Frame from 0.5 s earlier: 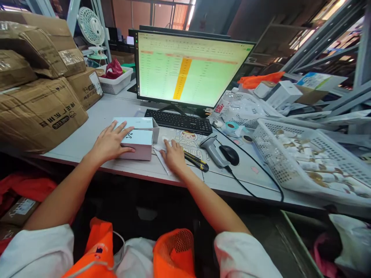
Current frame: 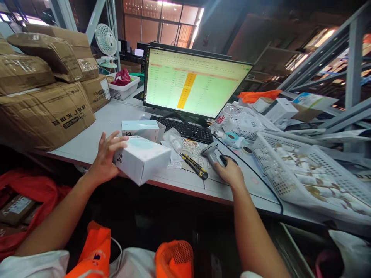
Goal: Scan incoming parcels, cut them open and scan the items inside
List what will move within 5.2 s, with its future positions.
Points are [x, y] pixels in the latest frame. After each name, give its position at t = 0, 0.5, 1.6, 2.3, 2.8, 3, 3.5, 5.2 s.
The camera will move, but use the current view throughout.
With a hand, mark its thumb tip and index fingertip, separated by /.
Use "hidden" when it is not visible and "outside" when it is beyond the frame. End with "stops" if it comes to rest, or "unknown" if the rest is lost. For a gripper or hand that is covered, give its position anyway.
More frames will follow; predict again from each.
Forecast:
white and pale blue product box: [142, 158] [166, 175] hidden hidden hidden hidden hidden hidden
white and pale blue product box with open flap: [141, 130] [141, 130] [141, 130] [141, 130] [141, 130] [142, 135] [144, 159] [266, 237]
grey barcode scanner: [213, 157] [215, 152] [208, 156] [207, 156] [208, 156] [208, 157] [207, 157] [219, 162]
left hand: [129, 160]/[128, 146] [148, 174]/[145, 163] unknown
right hand: [213, 160]/[222, 156] [212, 159]/[215, 161] [208, 162]/[212, 155] stops

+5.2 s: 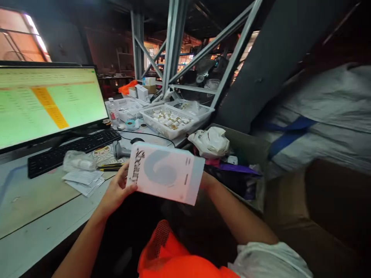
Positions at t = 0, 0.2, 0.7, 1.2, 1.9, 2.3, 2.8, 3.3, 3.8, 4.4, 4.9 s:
white and pale blue product box with open flap: [165, 174] [275, 141] hidden hidden hidden hidden hidden hidden hidden hidden hidden
left hand: [138, 183]/[134, 164] [121, 169]/[121, 156] [75, 161]/[71, 159] [69, 169]/[68, 168] [68, 170]/[69, 171] [84, 152]/[85, 151] [108, 140]/[105, 136] [113, 140]/[108, 137] stops

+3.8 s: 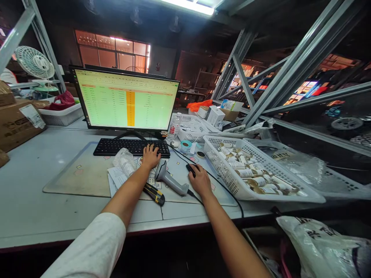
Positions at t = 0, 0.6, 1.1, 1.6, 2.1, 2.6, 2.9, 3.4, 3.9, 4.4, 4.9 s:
left hand: [159, 154]/[158, 149] [159, 154]/[158, 149] [159, 154]/[158, 149] [159, 154]/[158, 149] [159, 154]/[159, 149] [160, 155]/[161, 150] [160, 155]/[161, 150] [160, 155]/[161, 150] [161, 155]/[162, 150] [160, 147]/[161, 146] [103, 152]/[103, 146]

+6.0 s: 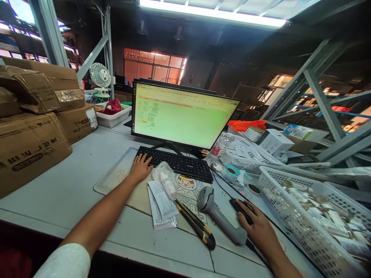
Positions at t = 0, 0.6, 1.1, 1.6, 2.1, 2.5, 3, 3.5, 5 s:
grey barcode scanner: [219, 216] [219, 216] [219, 216] [219, 216] [219, 216] [219, 216] [219, 216] [219, 216] [210, 207]
left hand: [152, 166]/[151, 157] [152, 166]/[152, 158] [152, 166]/[152, 157] [152, 166]/[152, 157] [152, 166]/[153, 157] [152, 166]/[153, 158] [151, 166]/[152, 158] [152, 166]/[153, 158] [156, 168]/[155, 166]
right hand: [239, 211]/[235, 199] [239, 211]/[235, 200] [239, 211]/[235, 199] [238, 210]/[234, 198] [237, 210]/[233, 198] [239, 212]/[235, 201] [239, 213]/[235, 202] [239, 212]/[235, 201] [212, 220]/[216, 204]

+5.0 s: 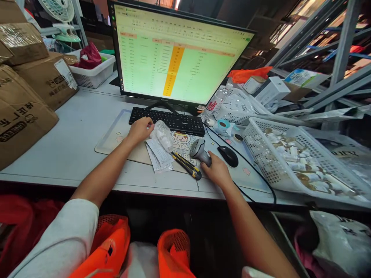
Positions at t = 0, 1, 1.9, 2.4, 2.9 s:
grey barcode scanner: [202, 154] [171, 155] [200, 151] [202, 152] [204, 157]
white shipping label: [158, 157] [149, 174] [142, 175] [142, 175] [149, 172]
white paper slip: hidden [156, 163] [156, 163] [156, 163] [173, 167]
left hand: [153, 126]/[152, 126] [159, 194]/[156, 175] [124, 156]/[122, 143] [127, 155]/[124, 142] [154, 161]/[155, 142]
right hand: [202, 162]/[206, 151] [174, 166]/[179, 165] [199, 160]/[207, 148] [201, 155]/[210, 145] [165, 136]/[168, 131]

